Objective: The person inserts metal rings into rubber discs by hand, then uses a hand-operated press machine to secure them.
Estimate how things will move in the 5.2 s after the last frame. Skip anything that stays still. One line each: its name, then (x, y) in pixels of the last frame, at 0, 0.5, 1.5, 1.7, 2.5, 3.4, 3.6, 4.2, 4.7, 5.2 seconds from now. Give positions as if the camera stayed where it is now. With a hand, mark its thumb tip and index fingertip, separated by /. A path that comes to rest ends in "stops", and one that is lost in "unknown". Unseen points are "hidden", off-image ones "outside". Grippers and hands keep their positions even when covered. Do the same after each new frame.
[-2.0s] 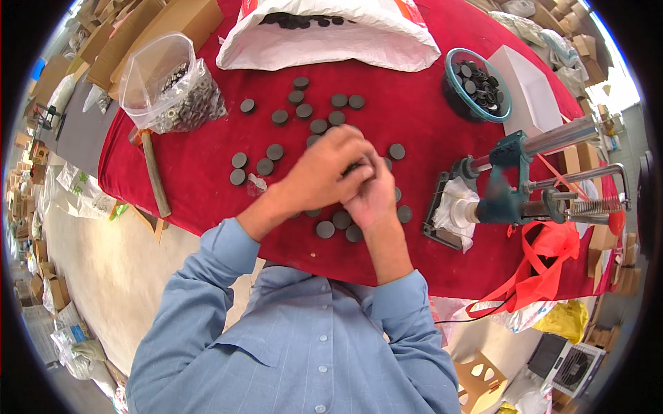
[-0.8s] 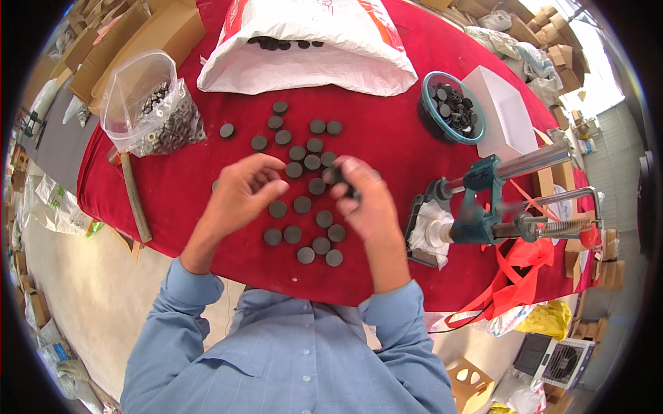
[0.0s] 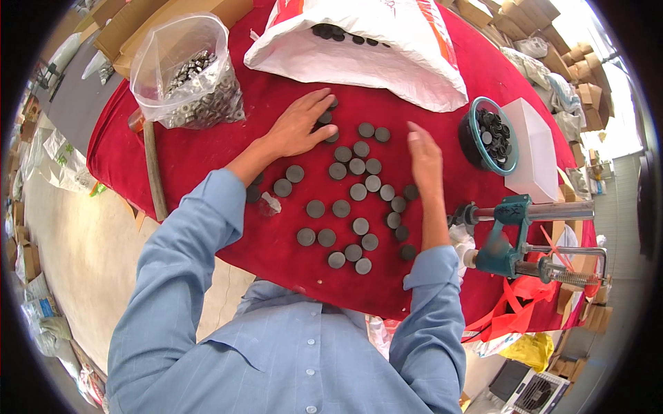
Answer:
cluster of dark rubber discs: (347, 186) (346, 198) (342, 193) (340, 192) (343, 189) (342, 197) (344, 196) (341, 202) (344, 201) (338, 203)
left hand: (332, 128)/(329, 96) (323, 176)/(335, 132) (317, 240)/(307, 167) (307, 247)/(298, 186) (360, 280)/(376, 240) (308, 241)/(310, 207) (306, 240)/(310, 207) (341, 161)/(344, 126) (338, 165)/(341, 135) (338, 172)/(339, 132)
right hand: (415, 133)/(412, 123) (392, 183)/(401, 156) (332, 248)/(384, 206) (362, 262)/(403, 231) (379, 254)/(390, 236) (391, 253)/(394, 241) (391, 251)/(393, 240) (398, 251)/(396, 244) (395, 251)/(393, 244) (350, 197)/(379, 166)

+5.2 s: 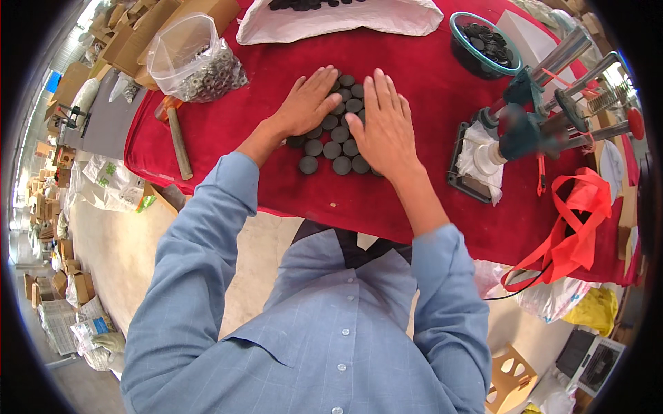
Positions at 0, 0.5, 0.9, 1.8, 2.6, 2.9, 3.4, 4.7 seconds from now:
left hand: (340, 103)/(334, 72) (353, 128)/(342, 83) (293, 88)/(285, 64) (324, 187)/(274, 137) (304, 171)/(271, 134) (301, 154)/(275, 118) (301, 144)/(279, 109) (286, 116)/(264, 68)
right hand: (352, 118)/(371, 81) (344, 111)/(358, 79) (328, 82)/(354, 43) (293, 137)/(303, 97) (347, 125)/(360, 85) (374, 106)/(394, 58) (431, 116)/(437, 85) (427, 152)/(437, 135)

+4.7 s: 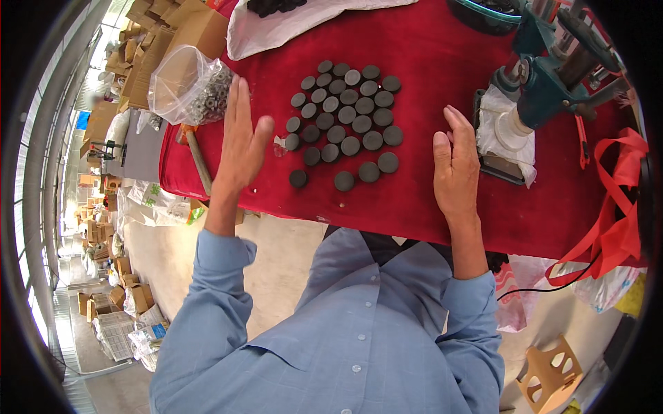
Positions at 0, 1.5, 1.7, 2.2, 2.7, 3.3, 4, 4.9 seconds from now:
cluster of dark rubber discs: (343, 118) (343, 118) (343, 118) (343, 118) (343, 118) (340, 117) (343, 107) (345, 103)
left hand: (280, 124)/(248, 82) (352, 42)/(351, 30) (348, 70)/(351, 59) (363, 50)/(351, 33) (358, 38)/(345, 24) (333, 207)/(290, 146) (315, 171)/(289, 137) (343, 168)/(336, 149)
right hand: (437, 133)/(447, 110) (419, 142)/(427, 125) (417, 145)/(426, 126) (421, 150)/(428, 126) (421, 144)/(426, 121) (357, 189)/(386, 129) (416, 162)/(431, 130) (389, 164)/(400, 127)

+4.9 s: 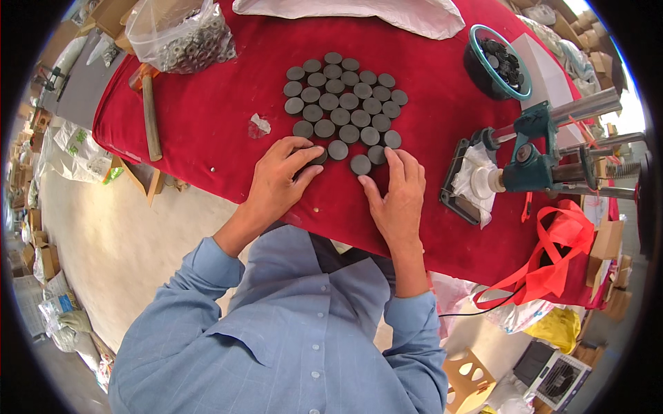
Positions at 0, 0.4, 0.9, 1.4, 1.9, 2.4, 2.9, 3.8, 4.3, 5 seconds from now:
cluster of dark rubber discs: (344, 108) (341, 109) (341, 131) (375, 131) (379, 127) stops
dark rubber disc: hidden hidden hidden hidden hidden (321, 126) (334, 168) (488, 186) (505, 202) (523, 222)
left hand: (318, 170)/(319, 150) (309, 96)/(295, 66) (354, 109)/(353, 68) (339, 144)/(341, 88) (337, 170)/(335, 111) (325, 188)/(323, 140) (325, 180)/(335, 161) (471, 187)/(480, 155) (443, 171)/(452, 148) (462, 185)/(471, 147)
right hand: (364, 179)/(388, 149) (387, 111)/(400, 88) (358, 99)/(365, 73) (369, 167)/(401, 128) (360, 184)/(387, 146) (403, 200)/(416, 173) (410, 181)/(420, 161) unknown

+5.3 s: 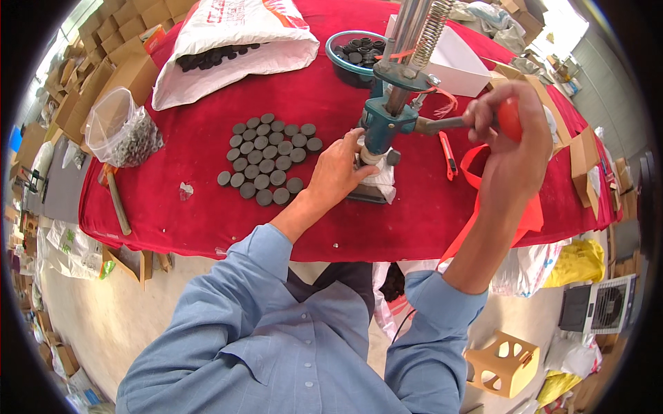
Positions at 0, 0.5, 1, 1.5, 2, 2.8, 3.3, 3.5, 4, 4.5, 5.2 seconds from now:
press lever with red knob: (479, 121) (438, 205) (479, 125) (467, 171) (466, 168) (467, 169) (464, 168) (464, 166) (463, 166) (443, 193) (472, 138)
dark rubber disc: (359, 158) (383, 164) (407, 170) stops
dark rubber disc: hidden (321, 152) (359, 157) (399, 165) (401, 179) (405, 201) (355, 162) (356, 162) hidden hidden hidden
dark rubber disc: hidden hidden (307, 128) (307, 128) (307, 128) (307, 128) (307, 128) (307, 128) (307, 128) (319, 136) (356, 165)
left hand: (374, 168)/(364, 131) (318, 160)/(323, 143) (365, 167)/(364, 140) (374, 190)/(377, 175) (410, 164)/(410, 147) (409, 210)/(403, 189) (371, 170)/(353, 134) (373, 172)/(355, 131) (361, 160)/(353, 129) (326, 145)/(322, 121) (362, 175)/(358, 142)
right hand: (526, 94)/(485, 103) (451, 262)/(434, 236) (533, 102)/(490, 113) (513, 196)/(469, 181) (512, 198)/(464, 178) (521, 208)/(469, 183) (515, 200)/(466, 181) (520, 204)/(469, 182) (514, 207)/(466, 187) (463, 264)/(440, 232) (540, 137)/(483, 137)

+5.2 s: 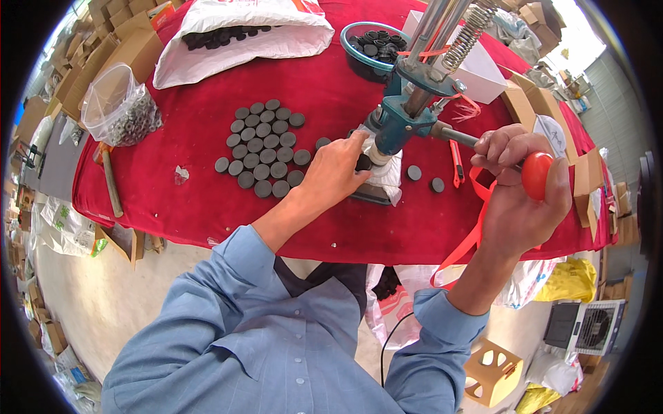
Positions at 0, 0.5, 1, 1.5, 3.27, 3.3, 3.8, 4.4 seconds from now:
press lever with red knob: (491, 151) (497, 148) (499, 148) (500, 148) (477, 190) (480, 179) (475, 183) (469, 193)
dark rubber disc: (363, 162) (353, 158) (358, 159) (356, 157) hidden hidden hidden (411, 178)
dark rubber disc: (322, 145) (322, 145) (322, 145) hidden (356, 161) (361, 163) (366, 159) hidden
dark rubber disc: (301, 157) (301, 157) (301, 157) (301, 157) (301, 157) (301, 157) (301, 157) (322, 164)
left hand: (367, 173)/(366, 139) (368, 169)/(363, 143) (361, 169)/(357, 153) (356, 164)/(360, 142) (355, 170)/(352, 136) (360, 173)/(358, 136) (372, 168)/(366, 138) (325, 173)/(323, 145)
right hand: (563, 164)/(505, 154) (565, 146)/(506, 140) (565, 148)/(505, 143) (563, 145)/(501, 143) (511, 259)/(467, 224) (528, 239)/(478, 210) (524, 247)/(471, 213) (502, 259)/(460, 222)

